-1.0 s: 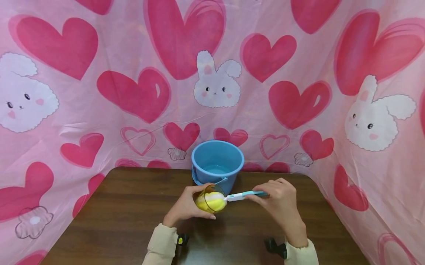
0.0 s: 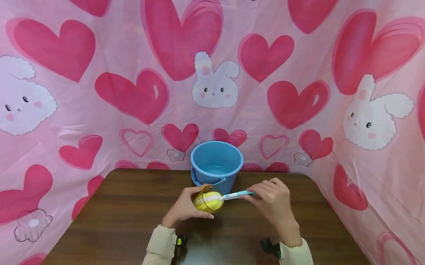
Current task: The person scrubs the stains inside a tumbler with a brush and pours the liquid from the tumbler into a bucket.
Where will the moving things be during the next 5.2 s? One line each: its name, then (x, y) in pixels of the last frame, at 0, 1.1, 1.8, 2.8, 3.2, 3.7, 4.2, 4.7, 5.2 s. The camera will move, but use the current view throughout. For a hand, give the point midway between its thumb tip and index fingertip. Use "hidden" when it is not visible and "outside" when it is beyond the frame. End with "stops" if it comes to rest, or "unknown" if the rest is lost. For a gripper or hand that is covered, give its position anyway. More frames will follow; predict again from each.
yellow sponge brush with teal handle: (236, 195) (236, 193) (244, 192) (245, 194) (238, 195) (243, 195) stops
right hand: (245, 196) (247, 194) (257, 192) (259, 195) (249, 197) (256, 195) (252, 196) (251, 197) (256, 196)

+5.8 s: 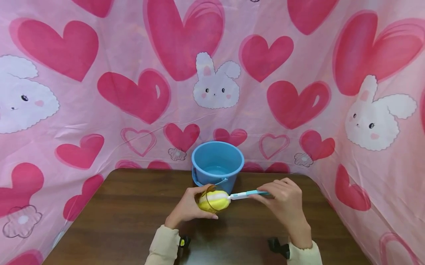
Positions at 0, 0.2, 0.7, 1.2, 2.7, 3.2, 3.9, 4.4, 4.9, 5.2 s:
right hand: (255, 196) (265, 193) (257, 194) (255, 195) (252, 197) (261, 195) (255, 196) (263, 194) (253, 197) (262, 192)

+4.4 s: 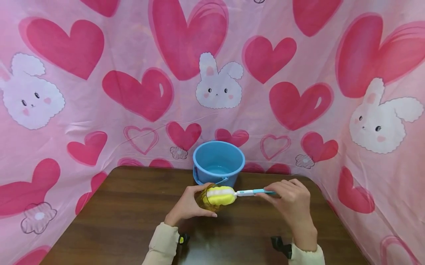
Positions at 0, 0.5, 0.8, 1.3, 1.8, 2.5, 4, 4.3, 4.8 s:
yellow sponge brush with teal handle: (250, 193) (242, 197) (249, 191) (243, 193) (242, 192) (239, 194) (246, 193) stops
right hand: (263, 194) (253, 197) (262, 191) (250, 194) (251, 193) (248, 196) (259, 194) stops

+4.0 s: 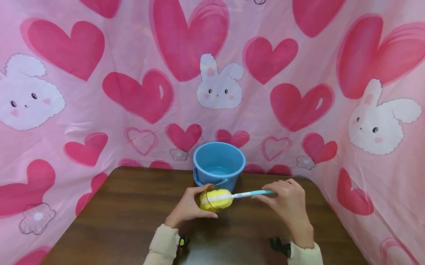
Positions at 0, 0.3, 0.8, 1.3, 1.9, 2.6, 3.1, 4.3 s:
yellow sponge brush with teal handle: (246, 194) (244, 195) (243, 194) (248, 192) (237, 196) (242, 195) (242, 197) (241, 199)
right hand: (260, 196) (257, 196) (257, 195) (264, 194) (249, 198) (255, 195) (256, 197) (252, 201)

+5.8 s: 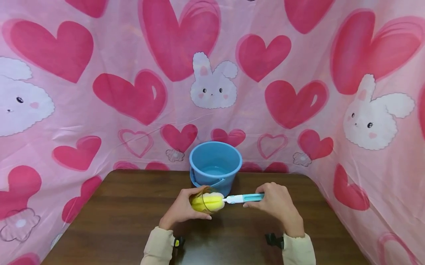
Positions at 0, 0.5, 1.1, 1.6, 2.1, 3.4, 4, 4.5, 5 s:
amber glass tumbler: (201, 202) (200, 201) (200, 200) (197, 199) (197, 197) (214, 205) stops
yellow sponge brush with teal handle: (238, 199) (234, 198) (246, 193) (234, 196) (236, 193) (247, 199) (258, 194) (249, 197) (255, 197)
left hand: (210, 203) (209, 202) (209, 201) (206, 199) (207, 197) (224, 206) (225, 205) (220, 201) (221, 204)
right hand: (251, 205) (253, 198) (267, 197) (250, 201) (255, 195) (272, 189) (290, 186) (275, 187) (284, 188)

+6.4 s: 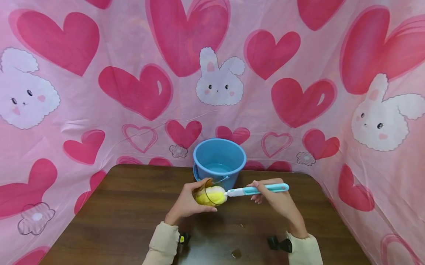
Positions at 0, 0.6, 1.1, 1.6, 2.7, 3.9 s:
right hand: (252, 187) (255, 185) (246, 192) (251, 186) (241, 196) (239, 194)

